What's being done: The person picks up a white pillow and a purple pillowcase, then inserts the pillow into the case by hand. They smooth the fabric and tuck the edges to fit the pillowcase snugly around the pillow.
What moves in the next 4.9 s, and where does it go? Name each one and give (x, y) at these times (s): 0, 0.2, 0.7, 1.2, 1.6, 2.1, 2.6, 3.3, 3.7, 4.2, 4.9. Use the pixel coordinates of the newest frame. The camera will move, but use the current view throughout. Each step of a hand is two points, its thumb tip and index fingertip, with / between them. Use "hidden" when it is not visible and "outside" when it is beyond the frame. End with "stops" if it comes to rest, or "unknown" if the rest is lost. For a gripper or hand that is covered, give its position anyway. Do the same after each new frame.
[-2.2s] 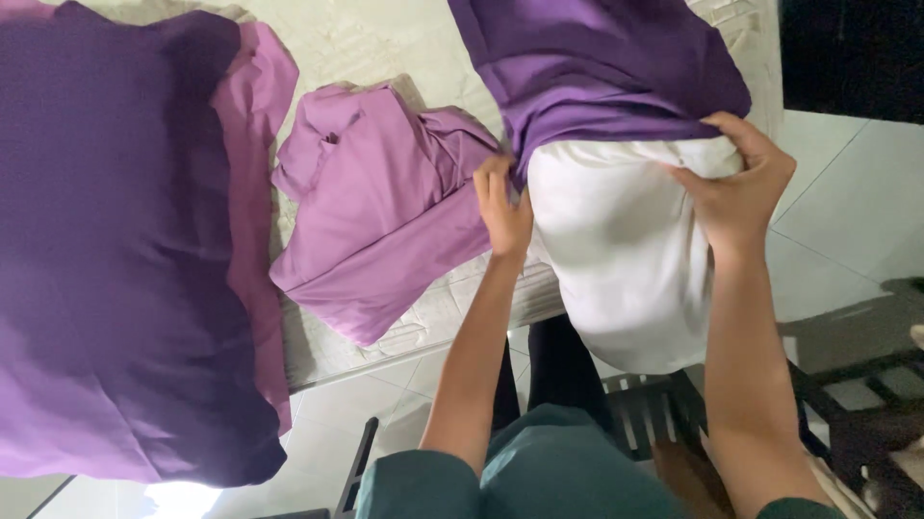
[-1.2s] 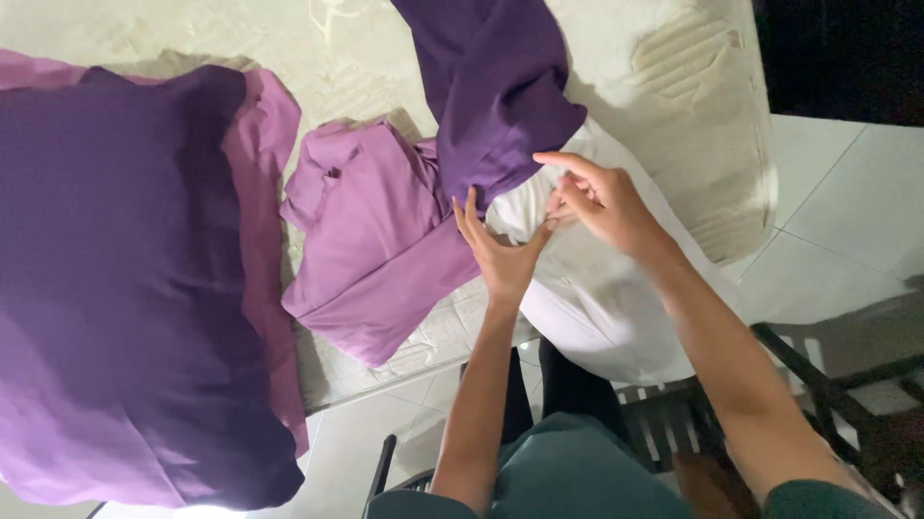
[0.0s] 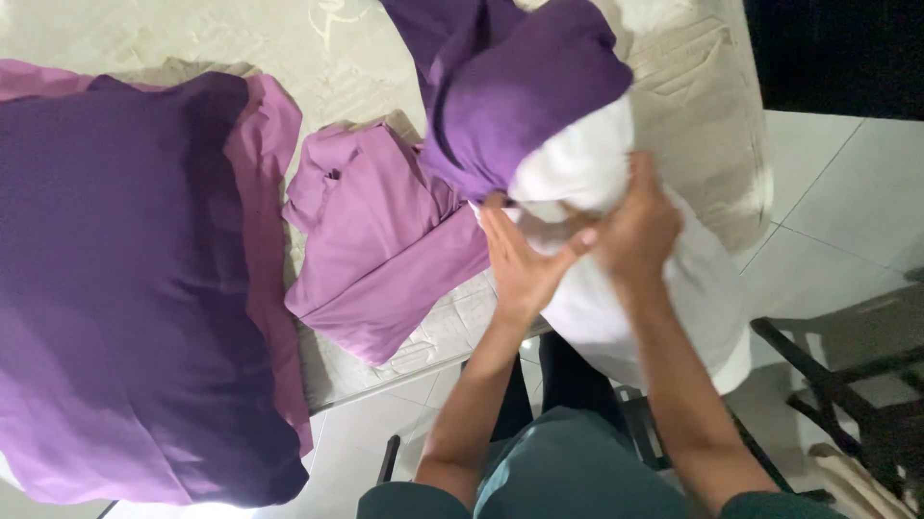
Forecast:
white bolster pillow: (642, 267) (588, 271) (551, 263) (575, 280) (585, 257) (589, 242) (594, 261) (596, 246) (553, 268) (551, 290) (531, 299)
dark purple pillowcase: (520, 94) (480, 66) (448, 76) (487, 99) (484, 93) (522, 89) (556, 102) (457, 108) (434, 126) (452, 135) (470, 113)
left hand: (594, 234)/(511, 189) (477, 199)/(436, 184) (455, 217)/(436, 195) (490, 199)/(438, 190) (550, 205)/(488, 186) (546, 166)/(527, 169) (494, 197)/(480, 190) (470, 231)/(394, 183) (468, 222)/(378, 191) (462, 204)/(381, 184) (454, 178)/(438, 181)
right hand: (548, 217)/(618, 165) (480, 286)/(475, 227) (497, 114)/(492, 82) (559, 176)/(573, 177) (572, 130)/(555, 120) (543, 283)/(604, 206) (617, 193)/(642, 178) (513, 201)/(552, 161) (540, 160)/(532, 148) (564, 194)/(557, 199) (516, 333)/(543, 293)

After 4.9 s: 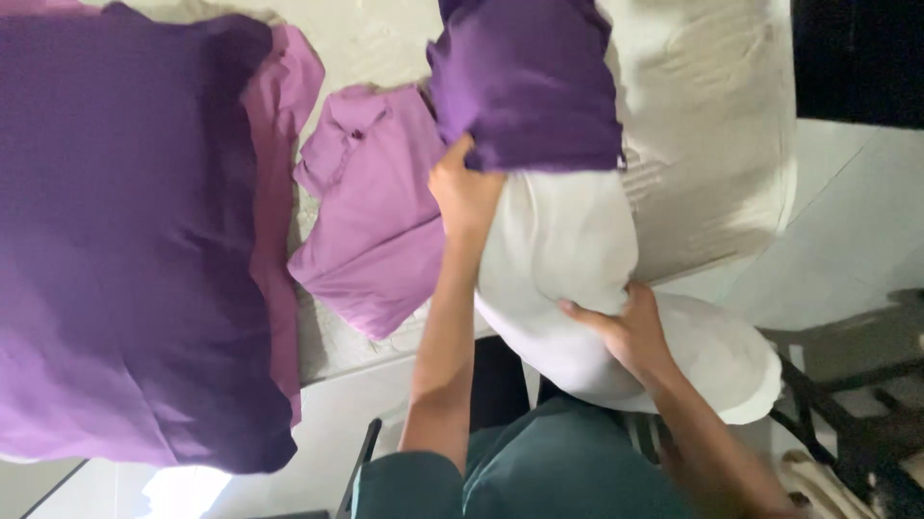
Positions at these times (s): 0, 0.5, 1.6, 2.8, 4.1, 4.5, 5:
white bolster pillow: (570, 281) (508, 217) (523, 175) (542, 207) (599, 169) (548, 199) (556, 249)
dark purple pillowcase: (527, 87) outside (437, 16) (466, 45) (458, 48) (455, 55) (490, 94)
left hand: (501, 153)/(484, 155) (473, 107)/(445, 69) (422, 102)/(417, 99) (436, 148)/(419, 133) (552, 147)/(489, 138) (481, 152)/(443, 156) (456, 166)/(430, 172)
right hand: (554, 315)/(578, 279) (552, 158)/(583, 120) (465, 21)/(467, 22) (458, 121)/(466, 124) (519, 136)/(555, 113) (506, 96)/(496, 64) (521, 218)/(525, 205)

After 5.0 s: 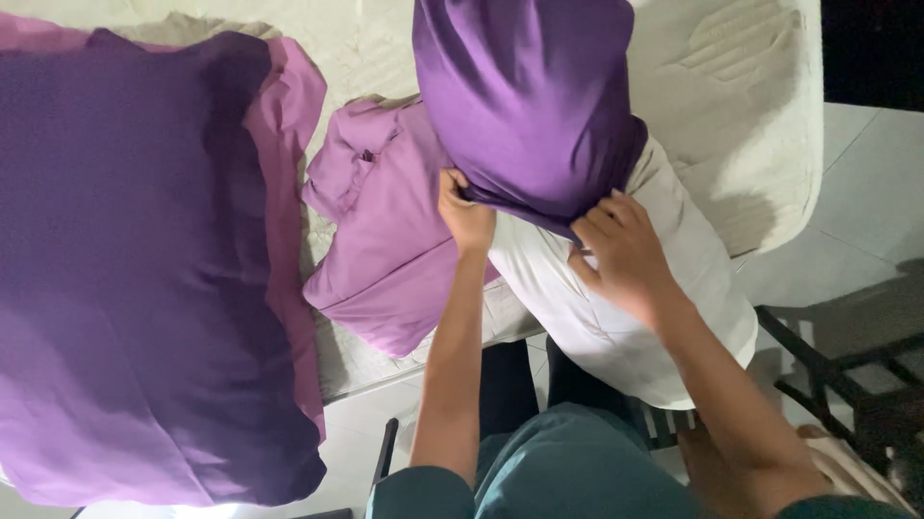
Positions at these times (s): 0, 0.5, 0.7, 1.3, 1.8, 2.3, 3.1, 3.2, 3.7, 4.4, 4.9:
white bolster pillow: (606, 274) (604, 230) (581, 239) (592, 249) (602, 268) (628, 220) (641, 206) (657, 209) (627, 221) (606, 255) (598, 236)
dark purple pillowcase: (531, 108) (512, 87) (525, 73) (492, 77) (552, 106) (570, 88) (590, 89) (607, 97) (552, 96) (549, 116) (548, 92)
left hand: (490, 179)/(464, 189) (535, 206)/(465, 189) (474, 188)/(440, 149) (543, 182)/(456, 159) (559, 190)/(551, 205) (481, 186)/(475, 170) (555, 178)/(553, 173) (573, 184)/(564, 205) (550, 217)/(506, 182) (522, 221)/(516, 221) (456, 106)/(431, 93)
right hand: (572, 247)/(577, 234) (634, 202)/(659, 228) (540, 273)/(568, 271) (585, 103)/(581, 96) (621, 223)/(651, 166) (635, 215)/(681, 183) (700, 147)/(715, 128) (749, 128)/(731, 107) (553, 241)/(582, 244) (597, 233)/(601, 230) (583, 90)/(580, 78)

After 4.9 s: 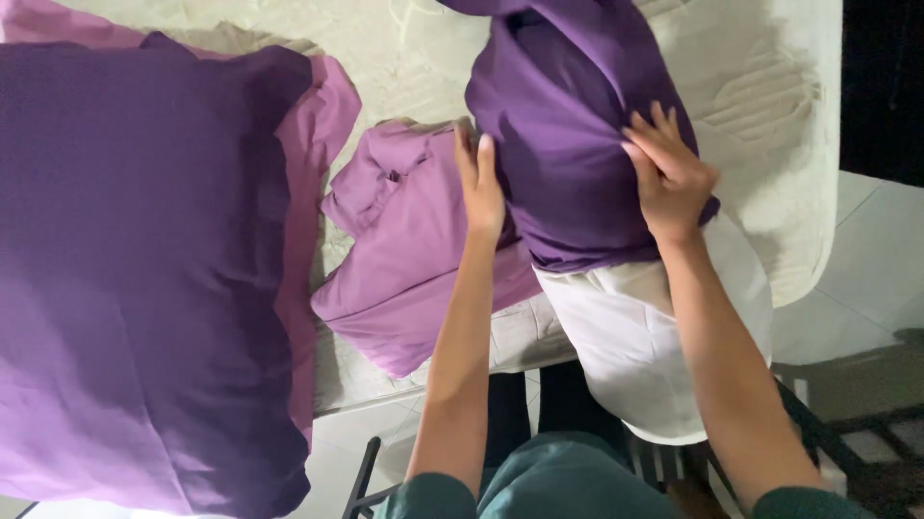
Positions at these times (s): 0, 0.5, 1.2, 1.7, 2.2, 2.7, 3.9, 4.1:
white bolster pillow: (621, 281) (631, 288) (618, 273) (502, 274) (590, 338) (676, 299) (612, 307) (589, 321)
dark purple pillowcase: (585, 137) (584, 141) (563, 115) (484, 30) (548, 111) (733, 81) (767, 153) (749, 172)
left hand: (491, 139)/(466, 124) (497, 191)/(501, 176) (530, 226)/(489, 220) (418, 145)/(342, 131) (566, 296)/(472, 264) (533, 293)/(531, 253) (658, 252)/(653, 164) (610, 232)/(651, 172)
right hand: (622, 140)/(620, 129) (583, 144)/(586, 137) (681, 265)/(678, 277) (644, 262)/(596, 251) (740, 298)/(810, 264) (829, 215)/(804, 230) (732, 206)/(759, 200) (653, 293)/(656, 286)

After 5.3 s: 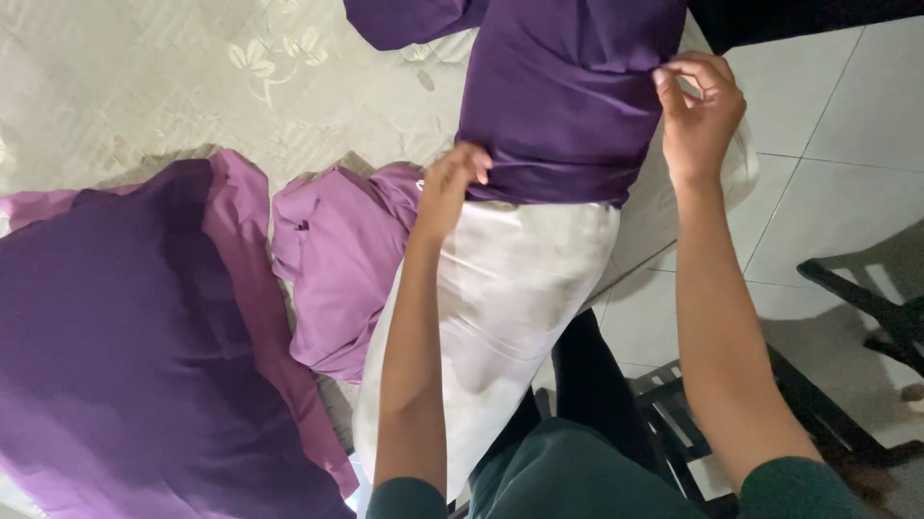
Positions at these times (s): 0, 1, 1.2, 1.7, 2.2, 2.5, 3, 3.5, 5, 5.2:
white bolster pillow: (513, 267) (505, 284) (511, 270) (508, 284) (502, 290) (497, 290) (481, 280) (461, 310) (433, 319) (436, 319)
dark purple pillowcase: (566, 98) (570, 108) (593, 111) (572, 128) (585, 125) (589, 127) (570, 126) (551, 146) (591, 155) (574, 161)
left hand: (463, 157)/(493, 166) (446, 156)/(446, 153) (527, 79)/(515, 74) (462, 130)/(463, 136) (493, 157)/(491, 162) (491, 138)/(487, 145) (564, 283)/(540, 212) (466, 207)/(466, 195) (495, 282)/(492, 261) (520, 313)/(513, 301)
right hand: (649, 70)/(660, 68) (578, 187)/(581, 184) (627, 139)/(631, 132) (671, 137)/(657, 142) (593, 141)/(602, 138) (568, 221)/(566, 216) (613, 211)/(623, 192) (516, 306)/(520, 297) (509, 303)/(513, 301) (595, 178)/(606, 199)

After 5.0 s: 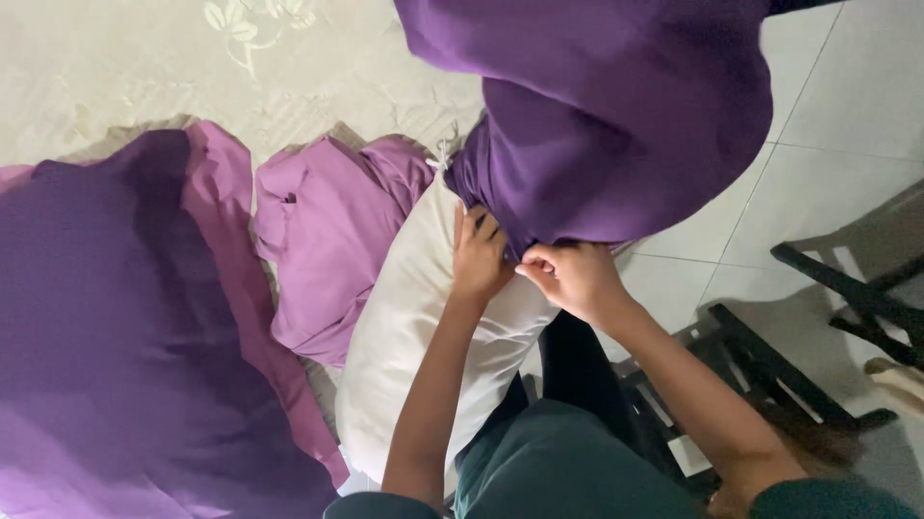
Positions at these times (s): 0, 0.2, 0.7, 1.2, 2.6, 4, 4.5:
white bolster pillow: (448, 288) (450, 288) (498, 276) (511, 271) (496, 289) (489, 285) (469, 302)
dark purple pillowcase: (614, 115) (595, 123) (614, 93) (640, 112) (584, 105) (545, 100) (473, 103)
left hand: (510, 251)/(507, 230) (536, 283)/(529, 270) (542, 107)/(529, 97) (550, 105)/(545, 108) (476, 136)/(480, 139) (533, 181)/(478, 114) (497, 252)/(459, 214)
right hand: (526, 270)/(530, 268) (620, 136)/(631, 157) outside outside (604, 133)/(599, 118) (583, 160)/(603, 137) (525, 146)/(525, 122)

